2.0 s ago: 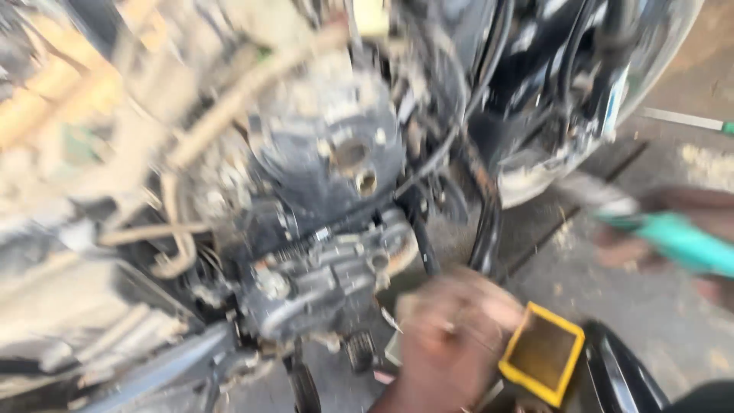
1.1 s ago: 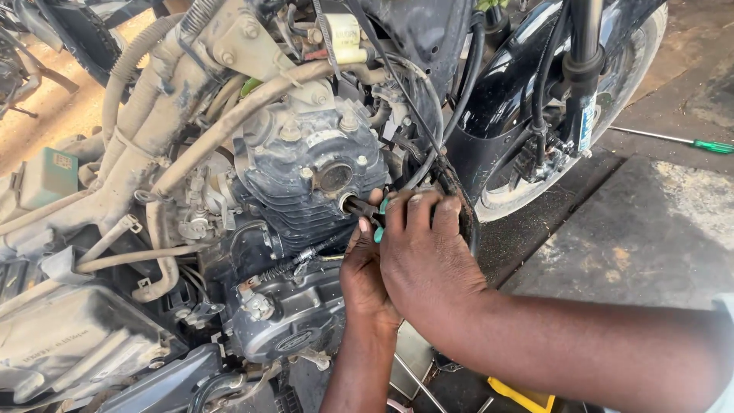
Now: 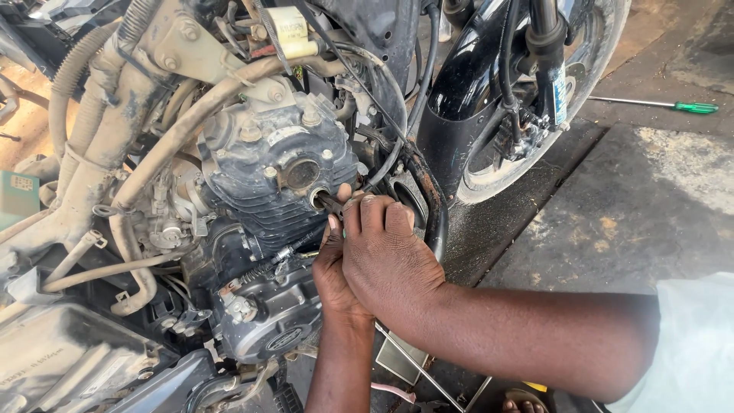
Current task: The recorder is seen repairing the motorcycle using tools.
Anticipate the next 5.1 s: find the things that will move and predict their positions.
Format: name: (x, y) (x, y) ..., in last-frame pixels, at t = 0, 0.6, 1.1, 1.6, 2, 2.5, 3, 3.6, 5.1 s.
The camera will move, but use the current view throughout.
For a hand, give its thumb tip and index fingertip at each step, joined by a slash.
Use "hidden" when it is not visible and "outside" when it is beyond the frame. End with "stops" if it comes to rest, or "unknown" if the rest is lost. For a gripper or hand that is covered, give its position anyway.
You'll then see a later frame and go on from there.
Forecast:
teal-handled needle-nose pliers: (342, 210) (345, 211) (347, 206) (335, 201) (334, 202) (479, 245) (562, 386) (573, 305) (375, 198)
small white and metal spark plug piece: hidden hidden hidden hidden hidden (388, 186) (479, 362) (472, 352) hidden
left hand: (330, 219)/(347, 193) (331, 217)/(346, 189) (335, 216)/(362, 185) (336, 203)/(362, 190) (344, 199)/(368, 188) (475, 281)/(506, 253) (491, 398)/(494, 365) (485, 356)/(468, 340) (487, 330)/(436, 271)
right hand: (383, 261)/(380, 221) (390, 269)/(377, 211) (384, 251)/(379, 206) (378, 232)/(385, 207) (372, 237)/(380, 207) (535, 320)/(532, 294) (623, 411)/(589, 391) (610, 367)/(589, 350) (389, 213)/(381, 230)

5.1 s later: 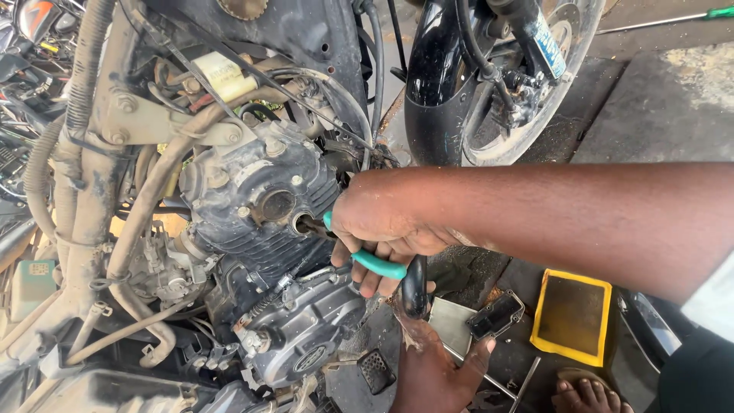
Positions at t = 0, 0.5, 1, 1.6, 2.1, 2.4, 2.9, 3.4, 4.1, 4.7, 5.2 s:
teal-handled needle-nose pliers: (333, 232) (330, 227) (330, 221) (342, 220) (428, 172) (333, 221) (326, 216) (367, 203) (319, 220) (364, 202) (374, 209)
left hand: (491, 350)/(427, 288) (491, 336)/(422, 281) (491, 333)/(425, 278) (487, 332)/(428, 279) (489, 331)/(427, 279) (488, 340)/(450, 279) (485, 349)/(467, 296) (486, 350)/(478, 318) (486, 350)/(410, 278) (491, 347)/(425, 272) (487, 341)/(482, 296)
right hand: (350, 247)/(348, 265) (346, 251)/(334, 265) (344, 237)/(346, 250) (454, 243)/(458, 231) (542, 233)/(519, 187) (411, 258)/(393, 215) (398, 263)/(383, 216) (379, 253)/(357, 208) (383, 250)/(376, 224) (429, 226)/(412, 183) (394, 255)/(368, 202)

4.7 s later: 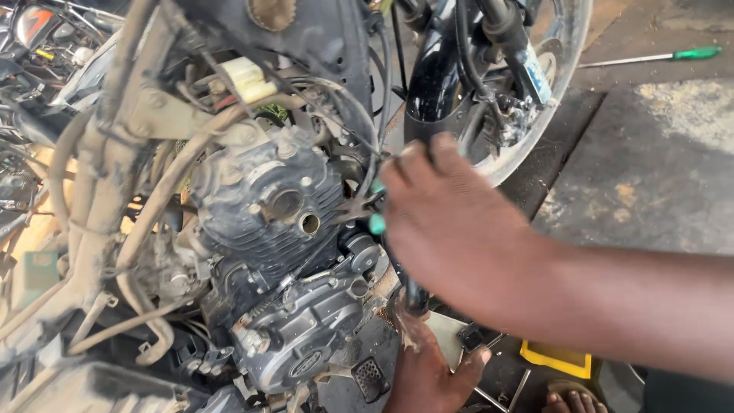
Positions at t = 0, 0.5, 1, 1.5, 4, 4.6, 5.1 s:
teal-handled needle-nose pliers: (375, 208) (381, 218) (409, 218) (368, 212) (561, 167) (355, 218) (317, 231)
left hand: (484, 353)/(425, 280) (480, 349)/(477, 307) (482, 353)/(467, 311) (476, 343)/(426, 278) unknown
right hand: (433, 232)/(419, 193) (397, 262)/(376, 211) (368, 249)/(370, 231) (375, 226)/(384, 240) (601, 188)/(566, 174) (402, 246)/(386, 220) (361, 254)/(369, 244)

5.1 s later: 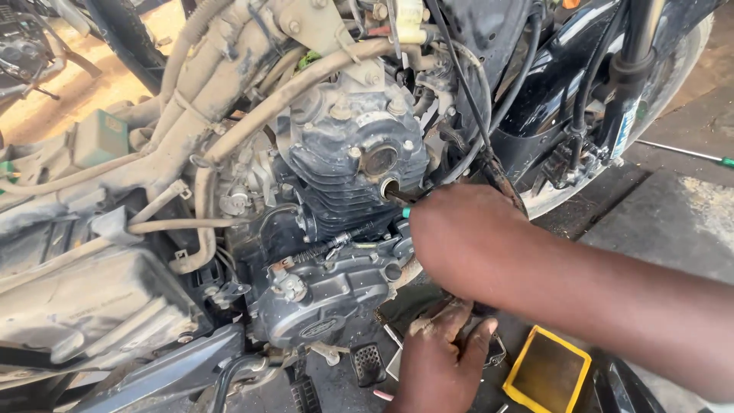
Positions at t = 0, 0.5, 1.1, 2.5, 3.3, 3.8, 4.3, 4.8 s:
teal-handled needle-nose pliers: (406, 206) (423, 199) (424, 201) hidden hidden hidden hidden hidden
left hand: (489, 326)/(479, 297) (486, 333)/(479, 302) (484, 328)/(478, 308) (410, 200)/(410, 195) (402, 248)/(391, 241) (476, 197)/(445, 184) (443, 181)/(423, 182) (466, 193)/(416, 170)
right hand: (450, 243)/(456, 236) (461, 247)/(466, 218) (454, 248)/(466, 216) outside outside unknown

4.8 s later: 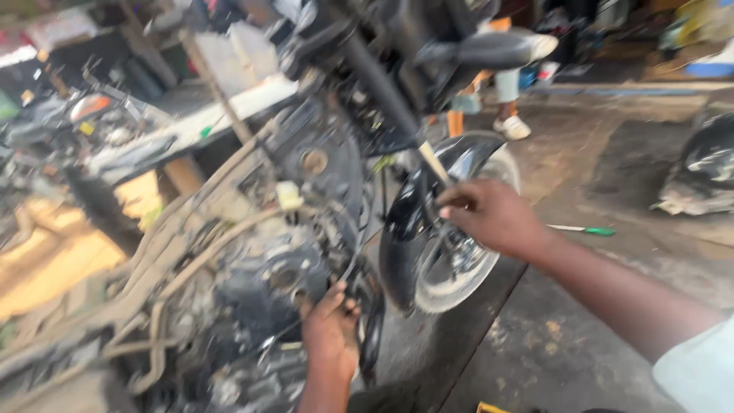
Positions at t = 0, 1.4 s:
left hand: (337, 298)/(310, 287) outside/(347, 383)
right hand: (447, 214)/(445, 203) (282, 319)/(285, 303)

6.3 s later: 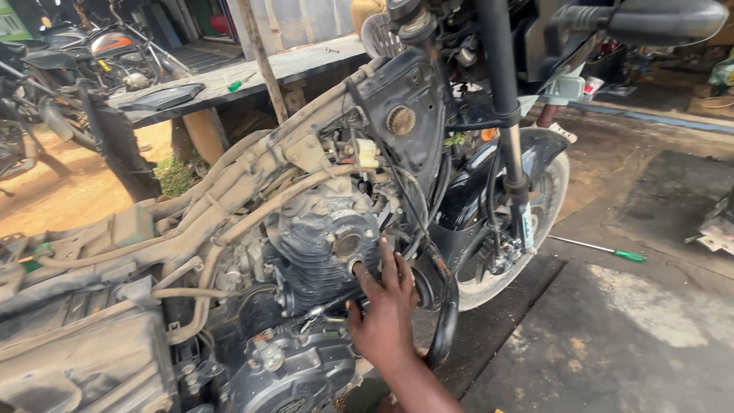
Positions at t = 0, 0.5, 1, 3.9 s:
right hand: (355, 306)/(359, 263) (360, 286)/(378, 249) (337, 303)/(346, 263) unknown

